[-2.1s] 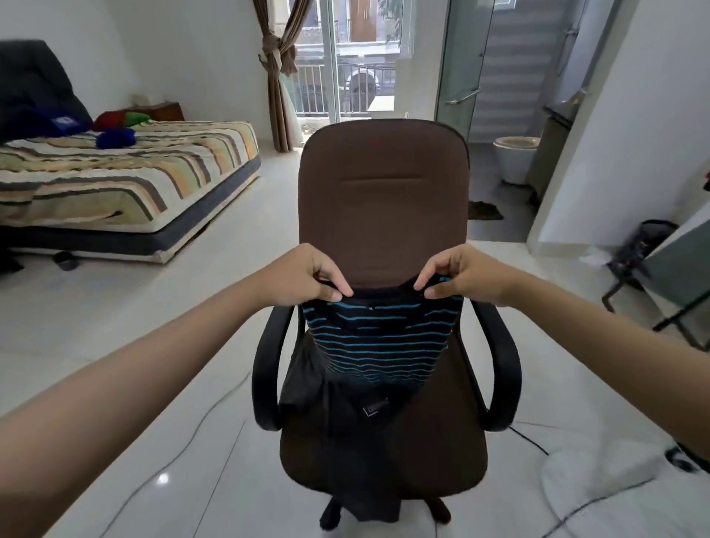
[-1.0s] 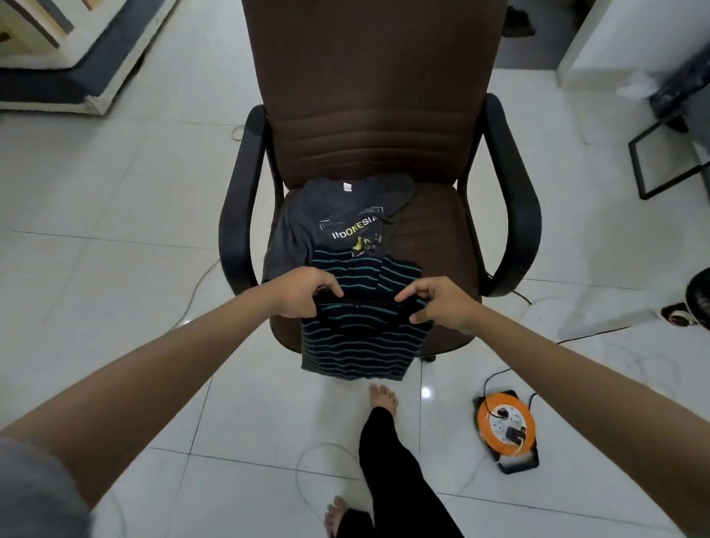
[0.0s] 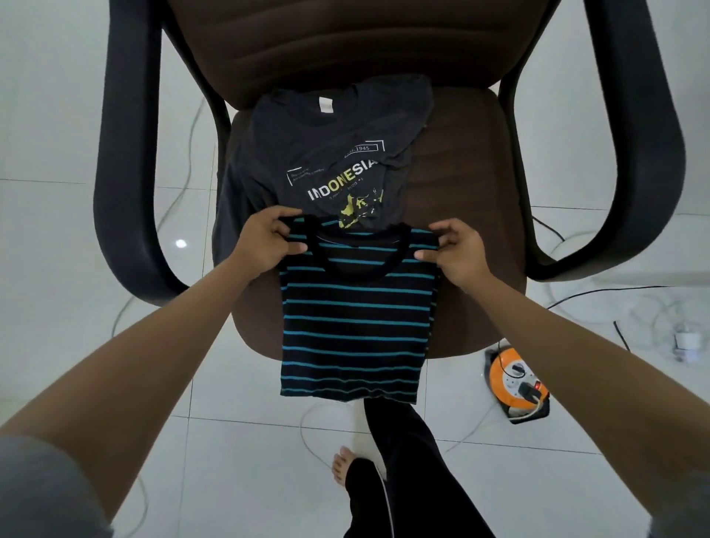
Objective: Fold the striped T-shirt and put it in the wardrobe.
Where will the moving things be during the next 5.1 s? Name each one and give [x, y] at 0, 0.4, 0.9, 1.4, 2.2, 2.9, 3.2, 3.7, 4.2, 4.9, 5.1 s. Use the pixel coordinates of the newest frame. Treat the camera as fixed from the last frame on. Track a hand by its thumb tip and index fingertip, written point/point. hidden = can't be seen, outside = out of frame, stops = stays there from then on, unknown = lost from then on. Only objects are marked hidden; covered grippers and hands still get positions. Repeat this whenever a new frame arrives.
black and blue striped T-shirt: [356, 314] [356, 315] [356, 316] [355, 314] [357, 315] [357, 321] [356, 323] [357, 321] [273, 402] hidden hidden
left hand: [305, 250]/[298, 216] [309, 282]/[290, 255] [304, 288]/[305, 269] [300, 260]/[296, 237] [313, 292]/[291, 260] [310, 351]/[288, 336] [300, 349]/[295, 315] [291, 324]/[301, 277] [171, 423]/[152, 356] unknown
right hand: [414, 257]/[429, 235] [411, 284]/[430, 262] [417, 292]/[421, 269] [414, 263]/[425, 259] [411, 283]/[433, 264] [396, 325]/[425, 296] [398, 315]/[423, 280] [414, 297]/[424, 257] [337, 363]/[352, 281] unknown

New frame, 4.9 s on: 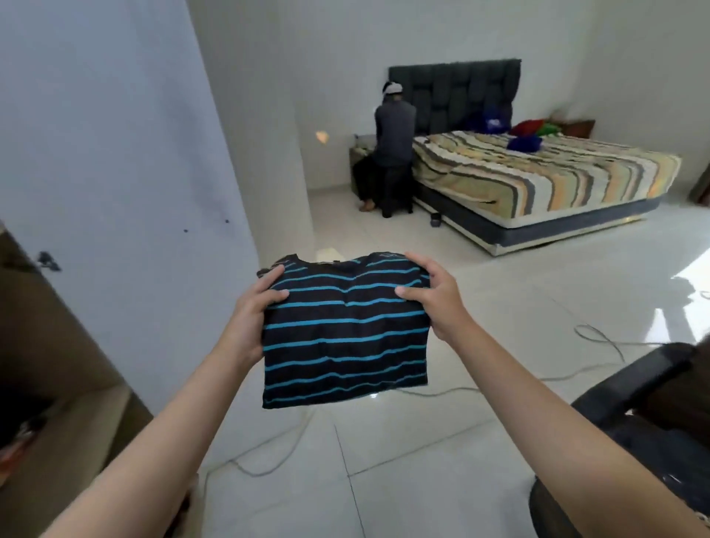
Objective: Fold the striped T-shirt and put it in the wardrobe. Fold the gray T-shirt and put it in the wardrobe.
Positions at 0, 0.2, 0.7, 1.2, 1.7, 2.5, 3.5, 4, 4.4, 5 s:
black and blue striped T-shirt: [345, 329] [287, 297] [160, 264] outside outside outside outside outside outside outside
left hand: [287, 294]/[287, 267] [223, 269]/[212, 240] [49, 259]/[8, 220] outside outside outside outside outside outside [250, 274]/[233, 265]
right hand: [394, 294]/[401, 259] [330, 262]/[333, 226] [189, 216]/[171, 178] outside outside outside outside outside outside [258, 258]/[255, 250]

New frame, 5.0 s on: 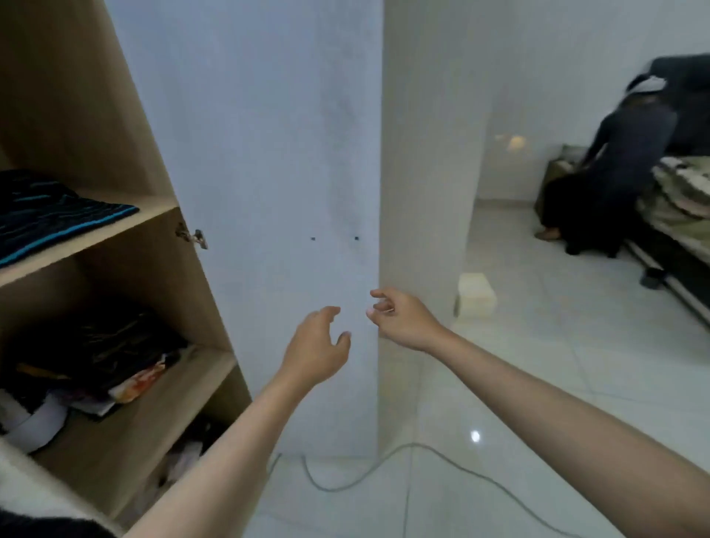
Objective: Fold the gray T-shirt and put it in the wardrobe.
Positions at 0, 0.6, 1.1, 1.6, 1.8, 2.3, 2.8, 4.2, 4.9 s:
left hand: [349, 330]/[336, 307] outside outside outside outside outside outside unknown
right hand: [366, 310]/[370, 294] outside unknown

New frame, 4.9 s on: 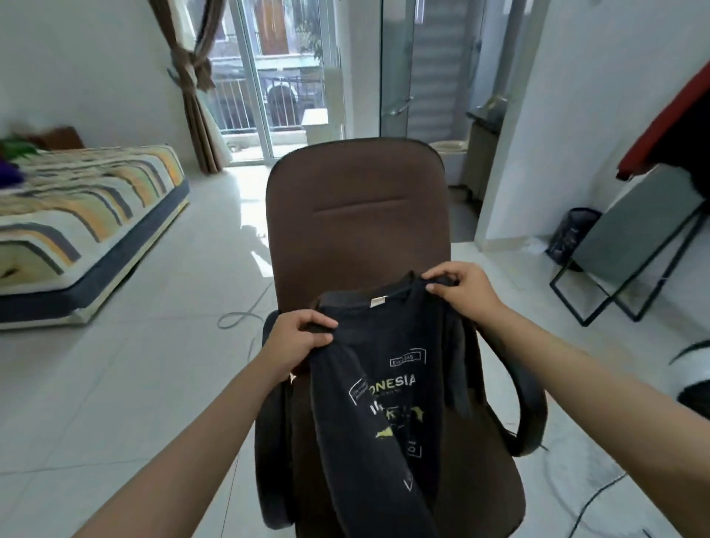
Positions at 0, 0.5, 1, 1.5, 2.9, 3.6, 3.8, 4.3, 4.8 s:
gray Indonesia print T-shirt: [379, 416] [453, 384] [556, 400] [605, 429] [679, 476] outside outside outside outside
left hand: [331, 341]/[339, 328] [342, 248]/[365, 237] [375, 212]/[401, 216] [412, 237]/[421, 237] [462, 217]/[437, 196] [451, 221]/[466, 207] [454, 218]/[481, 205] [460, 195]/[492, 183] [462, 205]/[487, 190]
right hand: [429, 291]/[424, 280] [510, 213]/[518, 198] [580, 202]/[590, 188] [597, 207]/[612, 194] [601, 202]/[602, 195] [631, 169]/[687, 137] [622, 177]/[660, 149] [617, 196]/[626, 184] [629, 192]/[656, 171]

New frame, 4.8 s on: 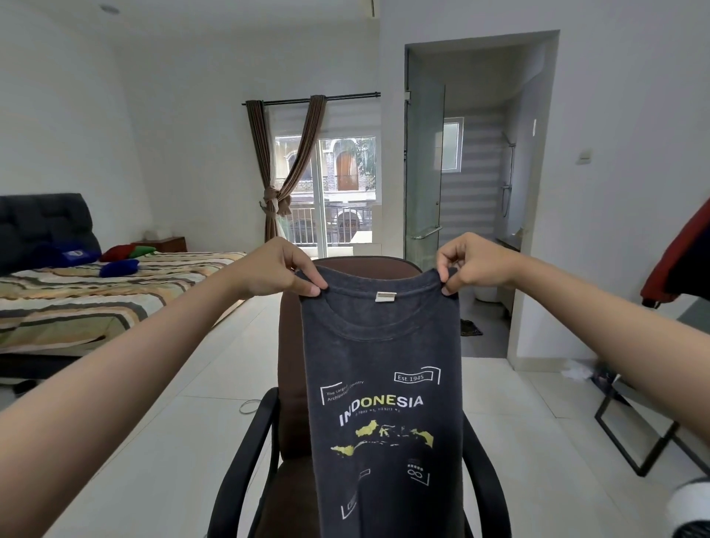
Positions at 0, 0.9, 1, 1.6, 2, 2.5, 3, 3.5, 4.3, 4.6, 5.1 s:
gray Indonesia print T-shirt: [384, 427] [371, 442] [376, 445] [376, 443] [369, 441] [374, 440] [362, 427] [375, 419] [370, 413] [373, 415] [372, 423]
left hand: [317, 292]/[327, 285] [310, 302]/[318, 289] [312, 304]/[318, 292] [313, 298]/[319, 290] [310, 302]/[316, 293] [296, 307]/[306, 301] [289, 304]/[281, 295] [287, 293]/[277, 284] [271, 299]/[270, 295] [270, 295]/[273, 291] [268, 285]/[281, 283]
right hand: [445, 296]/[445, 284] [429, 282]/[432, 271] [425, 281]/[426, 269] [439, 281]/[432, 276] [430, 287]/[426, 273] [428, 289]/[426, 280] [435, 289]/[450, 278] [436, 278]/[448, 266] [439, 256]/[450, 244] [442, 267]/[443, 255] [446, 279]/[436, 270]

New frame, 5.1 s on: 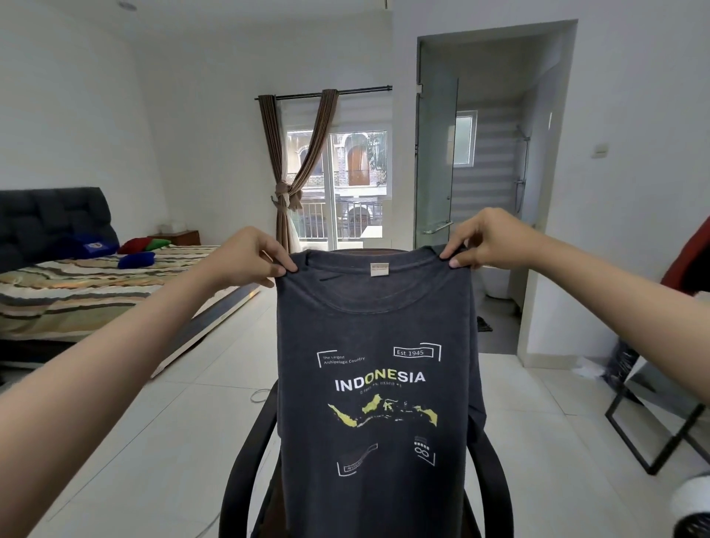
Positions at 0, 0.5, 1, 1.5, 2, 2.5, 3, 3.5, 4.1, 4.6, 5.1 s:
gray Indonesia print T-shirt: [377, 402] [371, 401] [374, 400] [376, 413] [381, 426] [379, 423] [371, 414] [373, 430] [370, 435] [372, 416] [383, 437]
left hand: [281, 271]/[292, 270] [282, 267]/[284, 266] [293, 270]/[296, 266] [292, 270]/[286, 261] [295, 280]/[287, 271] [298, 283]/[291, 275] [295, 281]/[289, 272] [288, 283]/[280, 276] [292, 290]/[285, 281] [286, 280]/[274, 269] [294, 289]/[278, 275]
right hand: [450, 268]/[441, 258] [453, 271]/[460, 262] [449, 272]/[456, 263] [447, 278]/[466, 263] [447, 278]/[468, 255] [455, 291]/[463, 277] [449, 289]/[462, 274] [452, 305]/[459, 291] [449, 296]/[451, 293] [441, 277]/[462, 263] [447, 285]/[465, 257]

